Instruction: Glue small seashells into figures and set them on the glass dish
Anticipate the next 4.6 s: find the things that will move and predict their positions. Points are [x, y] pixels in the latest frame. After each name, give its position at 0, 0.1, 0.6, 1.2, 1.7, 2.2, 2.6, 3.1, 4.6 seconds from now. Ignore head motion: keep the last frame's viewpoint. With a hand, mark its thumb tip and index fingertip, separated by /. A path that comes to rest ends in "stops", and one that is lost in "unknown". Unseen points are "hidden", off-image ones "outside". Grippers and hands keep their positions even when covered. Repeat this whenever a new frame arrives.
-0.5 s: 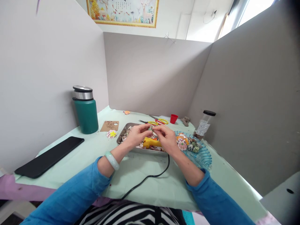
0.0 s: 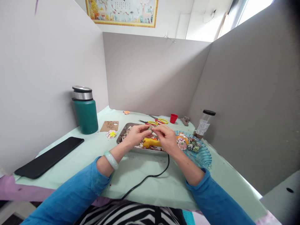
left hand: [154, 132]/[154, 127] [154, 132]/[155, 127] [153, 131]/[155, 129] [151, 128]/[154, 127] [151, 129]/[152, 126] [150, 129]/[151, 124] [150, 126]/[151, 128] [150, 126]/[151, 128] [150, 125]/[149, 132]

